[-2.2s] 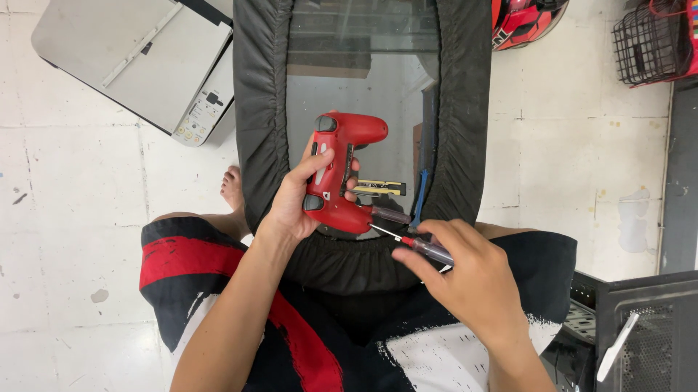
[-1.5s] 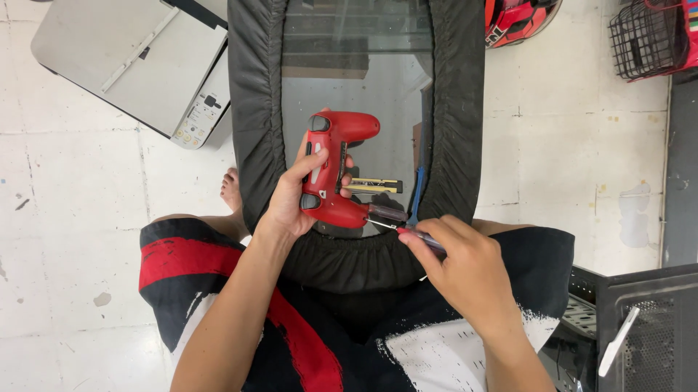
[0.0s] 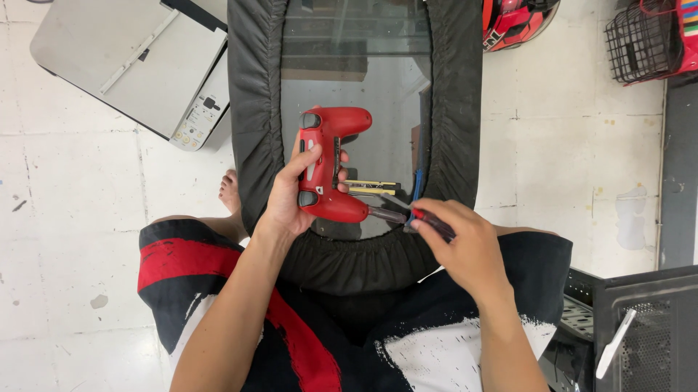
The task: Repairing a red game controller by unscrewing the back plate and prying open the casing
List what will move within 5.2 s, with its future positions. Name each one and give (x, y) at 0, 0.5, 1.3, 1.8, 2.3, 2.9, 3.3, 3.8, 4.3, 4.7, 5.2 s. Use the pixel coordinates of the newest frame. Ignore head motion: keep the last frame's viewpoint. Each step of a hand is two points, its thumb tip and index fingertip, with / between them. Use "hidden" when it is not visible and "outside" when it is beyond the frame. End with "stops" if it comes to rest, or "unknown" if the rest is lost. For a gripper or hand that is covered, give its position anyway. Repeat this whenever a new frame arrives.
red game controller: (326, 164) (327, 167) (326, 167) (325, 170) (323, 192) (325, 193) (325, 192) (329, 194) (331, 196) stops
red and black screwdriver: (418, 215) (432, 179) (434, 185) (440, 181) (424, 187) stops
left hand: (320, 147)/(327, 130) (322, 151)/(324, 126) (322, 152)/(324, 128) (320, 155)/(324, 128) (324, 178)/(330, 137) (328, 180)/(339, 137) (331, 181)/(337, 137) (334, 180)/(336, 152) (338, 179)/(343, 155) (341, 176)/(339, 155) (346, 177)/(342, 158)
right hand: (415, 224)/(413, 210) (434, 189)/(425, 165) (440, 190)/(417, 156) (437, 189)/(438, 176) (418, 189)/(419, 180) (417, 191)/(418, 181) (415, 191)/(413, 182) (416, 193)/(419, 186) (422, 194)/(423, 188) (425, 190)/(429, 198) (423, 184)/(429, 194)

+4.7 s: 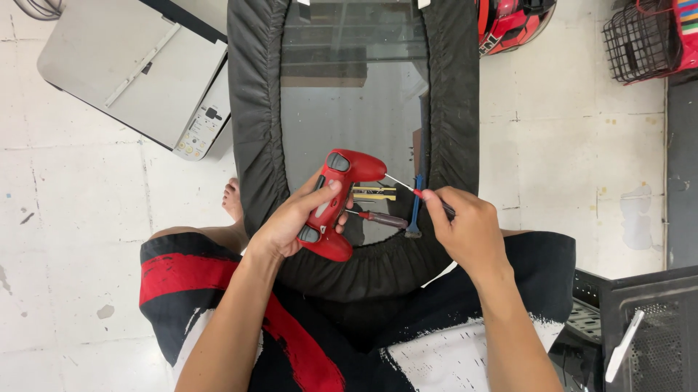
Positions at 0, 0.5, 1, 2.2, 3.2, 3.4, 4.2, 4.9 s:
left hand: (341, 183)/(338, 162) (345, 184)/(341, 165) (345, 187)/(342, 167) (344, 188)/(342, 167) (341, 186)/(341, 167) (340, 187)/(343, 168) (342, 187)/(349, 174) (346, 181)/(351, 168)
right hand: (424, 195)/(429, 203) (422, 190)/(429, 199) (417, 196)/(434, 194) (430, 188)/(438, 205) (428, 188)/(434, 185) (430, 190)/(433, 194) (431, 195)/(438, 187) (432, 188)/(439, 189)

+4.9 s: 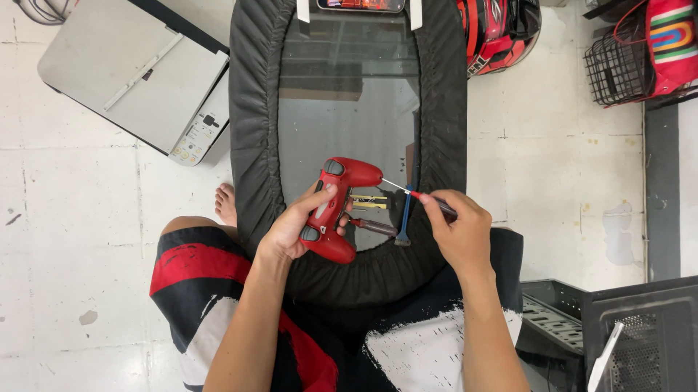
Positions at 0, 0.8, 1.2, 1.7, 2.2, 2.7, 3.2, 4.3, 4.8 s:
red and black screwdriver: (420, 197) (420, 191) (420, 192) (413, 201) (425, 200) (426, 194) (424, 194) (415, 187) (435, 171)
right hand: (420, 197)/(427, 198) (415, 196)/(427, 186) (419, 195)/(425, 194) (417, 198)/(418, 202) (424, 202)/(431, 190) (427, 201)/(434, 188) (421, 200)/(427, 183) (396, 181)/(400, 178) (419, 171)/(421, 168)

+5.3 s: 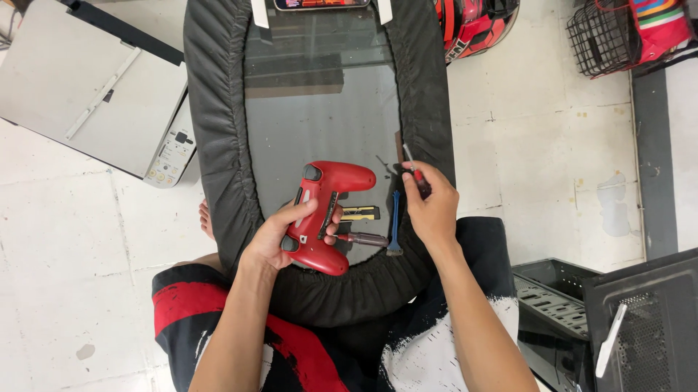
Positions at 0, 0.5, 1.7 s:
red and black screwdriver: (418, 174) (385, 265) (396, 273)
left hand: (317, 202)/(334, 194) (297, 196)/(329, 200) (290, 200)/(334, 200)
right hand: (407, 174)/(403, 163) (388, 283)/(386, 259) (374, 255)/(362, 254)

